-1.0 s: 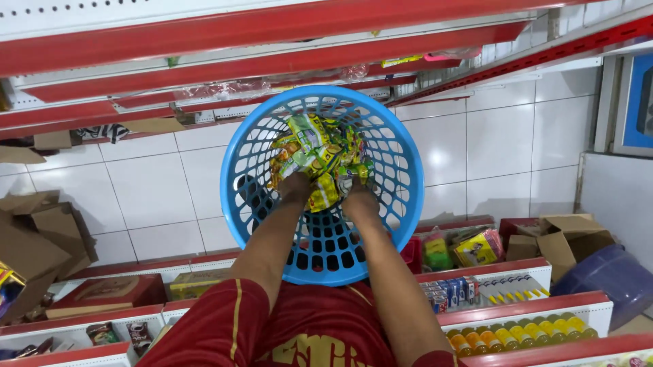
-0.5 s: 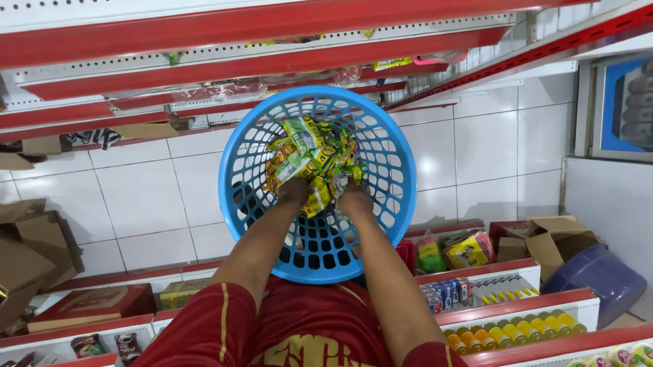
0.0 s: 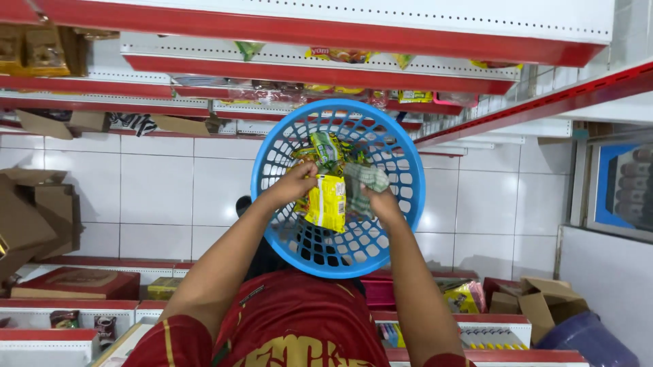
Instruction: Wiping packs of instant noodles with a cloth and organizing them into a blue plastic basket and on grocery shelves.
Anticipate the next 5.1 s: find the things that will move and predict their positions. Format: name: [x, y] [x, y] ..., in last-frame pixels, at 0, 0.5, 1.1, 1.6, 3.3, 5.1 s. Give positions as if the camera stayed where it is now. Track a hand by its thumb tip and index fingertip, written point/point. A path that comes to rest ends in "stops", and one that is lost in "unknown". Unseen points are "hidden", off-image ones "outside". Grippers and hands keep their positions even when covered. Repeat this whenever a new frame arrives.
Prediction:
yellow instant noodle pack: [326, 202] [286, 216] [244, 192] [223, 213] [113, 200] [110, 195]
green and white checked cloth: [362, 187] [318, 220] [228, 241] [315, 200] hidden hidden
left hand: [317, 183]/[313, 181] [266, 189]/[298, 192] [222, 179]/[269, 188] [200, 195]/[229, 188] [67, 175]/[107, 166] [51, 175]/[84, 156]
right hand: [362, 186]/[363, 180] [310, 223]/[315, 211] [220, 252]/[214, 227] [326, 196]/[326, 179] [353, 347]/[364, 322] unknown

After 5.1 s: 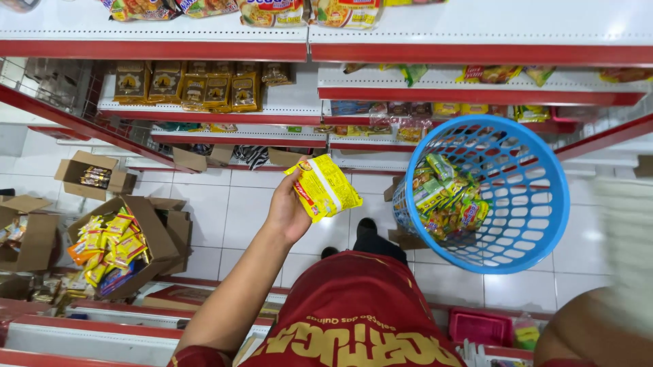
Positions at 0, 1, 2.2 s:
yellow instant noodle pack: [324, 188] [405, 10] [416, 12]
green and white checked cloth: hidden [436, 56] [350, 215]
left hand: [297, 167]/[312, 155] [414, 39]/[403, 23] [350, 201]/[357, 180]

